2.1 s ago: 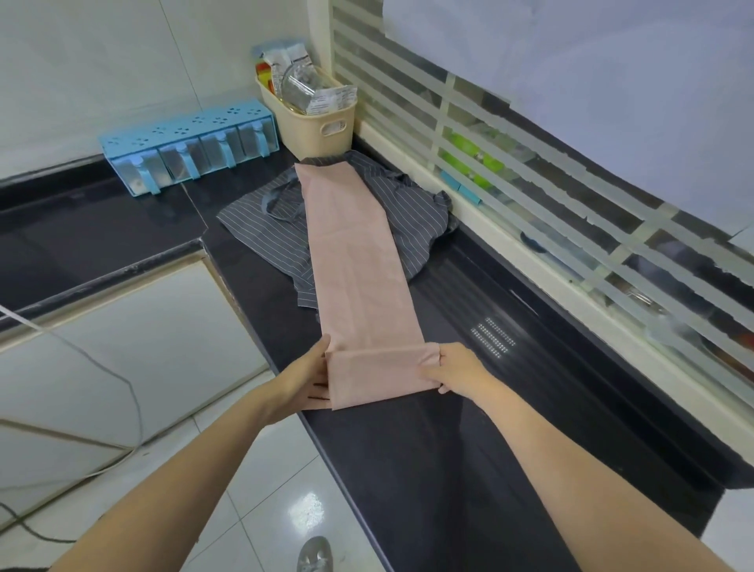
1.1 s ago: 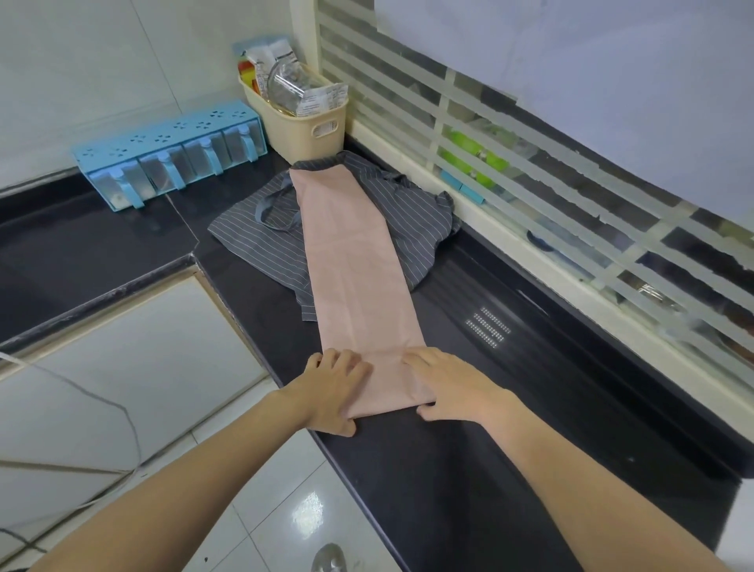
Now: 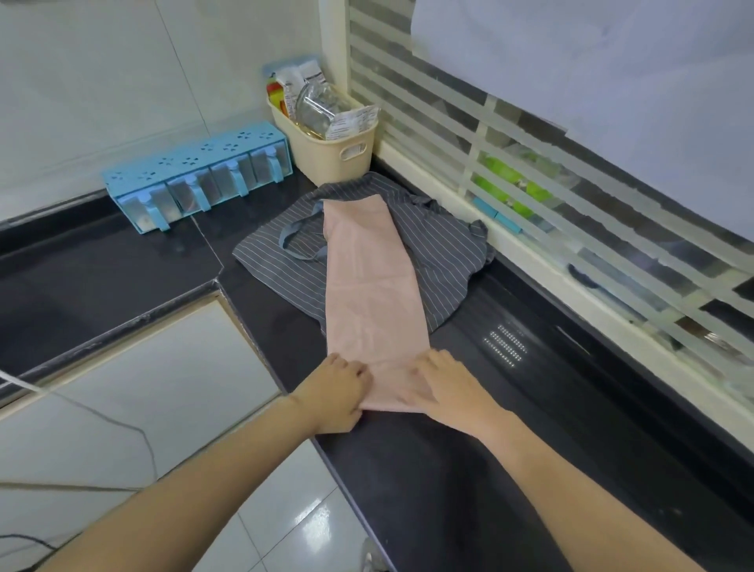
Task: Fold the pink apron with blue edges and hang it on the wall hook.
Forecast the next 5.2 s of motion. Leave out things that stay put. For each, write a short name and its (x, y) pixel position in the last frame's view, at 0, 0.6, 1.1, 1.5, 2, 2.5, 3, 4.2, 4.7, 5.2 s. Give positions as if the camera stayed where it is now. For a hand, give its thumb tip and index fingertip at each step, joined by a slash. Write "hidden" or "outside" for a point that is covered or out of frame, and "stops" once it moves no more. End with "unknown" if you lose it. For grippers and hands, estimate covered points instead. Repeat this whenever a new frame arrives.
pink apron with blue straps: (375, 307) (370, 288) (367, 281) (362, 270) (360, 273) (357, 270) (360, 274) (359, 273) (356, 274) (362, 247)
left hand: (356, 399)/(360, 376) (339, 331)/(328, 310) (341, 357)/(362, 315) (327, 313)/(329, 311) (337, 296)/(340, 276) (348, 316)/(365, 288) (298, 243)/(293, 240) (325, 224)/(322, 223) (320, 273)/(317, 236) (325, 247)/(334, 255)
right hand: (404, 385)/(412, 364) (415, 337)/(426, 336) (406, 374)/(399, 317) (396, 323)/(400, 322) (393, 303)/(403, 318) (371, 330)/(373, 290) (345, 300)/(349, 272) (357, 276)/(351, 253) (362, 342)/(358, 298) (361, 268)/(366, 269)

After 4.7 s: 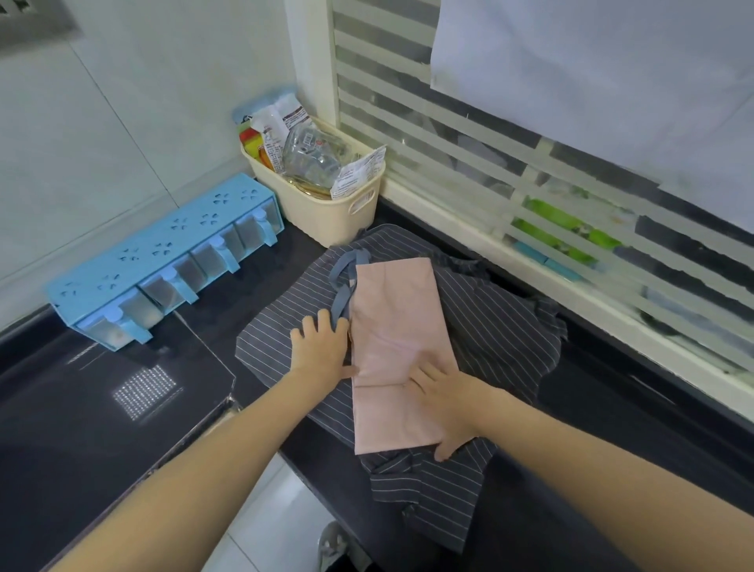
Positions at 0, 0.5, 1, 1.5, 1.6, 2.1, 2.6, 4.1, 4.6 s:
pink apron with blue straps: (401, 356) (402, 325) (390, 351) (391, 348) (393, 347) (390, 347) (382, 348) (389, 354) (382, 346)
left hand: (356, 362)/(341, 314) (360, 334)/(368, 338) (373, 334)/(368, 349) (355, 328)/(348, 336) (353, 327)/(347, 335) (348, 334)/(342, 337) (345, 318)/(343, 303) (364, 330)/(361, 312) (364, 336)/(349, 270)
right hand: (432, 446)/(408, 385) (408, 352)/(414, 352) (384, 381)/(395, 380) (384, 362)/(401, 331) (434, 317)/(441, 321) (424, 314)/(426, 314) (386, 351)/(394, 331) (391, 332)/(379, 327) (363, 260)/(361, 264)

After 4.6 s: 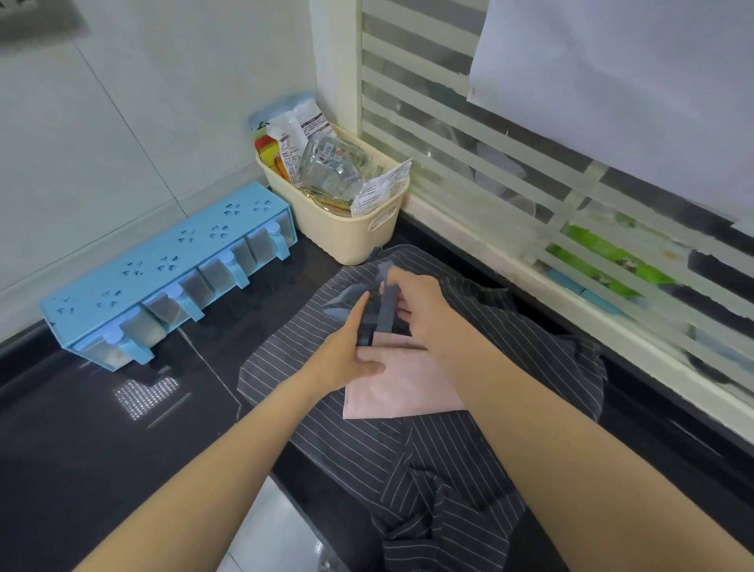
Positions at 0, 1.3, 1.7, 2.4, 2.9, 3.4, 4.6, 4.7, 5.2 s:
pink apron with blue straps: (401, 380) (421, 366) (416, 347) (354, 286) (403, 143) (380, 101) (335, 86) (347, 109) (370, 159)
left hand: (381, 366)/(368, 293) (406, 362)/(412, 310) (397, 327)/(405, 321) (350, 241)/(378, 235) (330, 92)/(345, 55) outside/(311, 22) (220, 1)/(290, 38) (256, 37)/(299, 61) (339, 89)/(364, 77)
right hand: (384, 284)/(381, 287) (498, 187)/(485, 166) (524, 271)/(514, 262) (486, 310)/(471, 297) (448, 309)/(435, 306) (529, 74)/(468, 92) (422, 23)/(414, 41) (428, 72)/(409, 66) (364, 130)/(385, 117)

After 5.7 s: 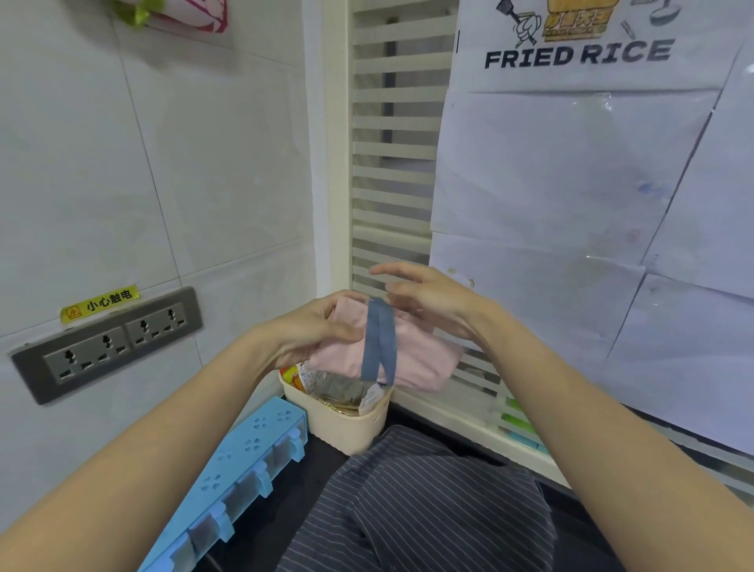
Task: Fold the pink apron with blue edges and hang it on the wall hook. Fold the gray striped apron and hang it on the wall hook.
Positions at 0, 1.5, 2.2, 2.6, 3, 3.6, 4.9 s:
pink apron with blue straps: (385, 347) outside outside outside hidden hidden outside
gray striped apron: (424, 513) (424, 513) (424, 513) (424, 513) (424, 513) (446, 558) (555, 401)
left hand: (367, 337)/(376, 311) outside outside outside (317, 319)/(328, 297) (372, 563)/(382, 537) (358, 118)/(353, 128)
right hand: (381, 290)/(365, 277) outside outside outside (344, 325)/(346, 340) outside outside

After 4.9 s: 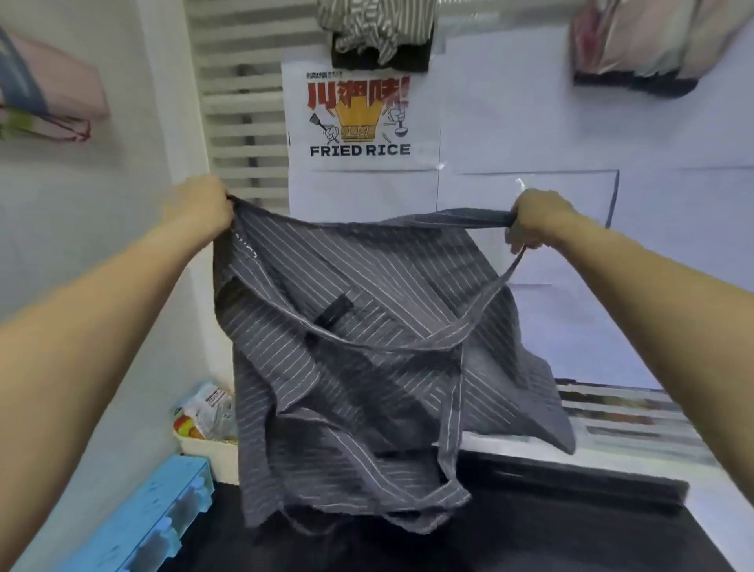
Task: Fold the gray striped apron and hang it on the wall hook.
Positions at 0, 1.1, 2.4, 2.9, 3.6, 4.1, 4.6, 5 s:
gray striped apron: (377, 360) (412, 411) (521, 313) (478, 474) (488, 520) (498, 541) outside outside
left hand: (221, 201)/(219, 206) (406, 263)/(409, 271) (295, 172)/(294, 192) (275, 426)/(249, 442) (492, 536)/(465, 532) (418, 521)/(424, 534) outside (434, 556)/(414, 560)
right hand: (515, 237)/(515, 232) (403, 243)/(395, 251) (547, 172)/(572, 200) (504, 466)/(529, 457) (482, 496)/(517, 511) outside/(565, 568) outside outside

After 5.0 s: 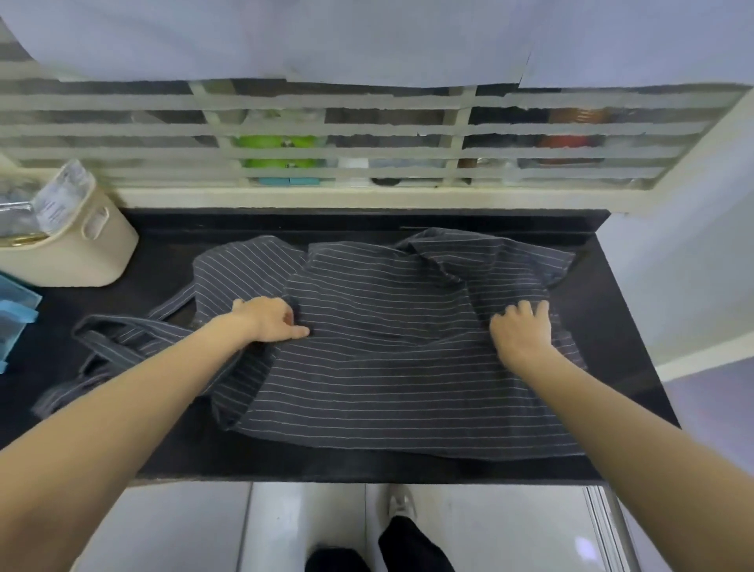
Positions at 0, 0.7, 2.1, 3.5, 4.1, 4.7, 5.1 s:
gray striped apron: (389, 348) (402, 358) (419, 334) (408, 311) (413, 342) (398, 372) (386, 355)
left hand: (307, 326)/(288, 332) (338, 264)/(346, 255) (345, 216)/(327, 216) (286, 164)/(261, 179) (307, 293)/(320, 281) (293, 354)/(294, 345) (268, 225)/(268, 230)
right hand: (504, 338)/(501, 325) (448, 254)/(441, 222) (475, 169)/(487, 166) (515, 187)/(511, 188) (465, 307)/(469, 269) (480, 331)/(469, 316) (486, 298)/(472, 280)

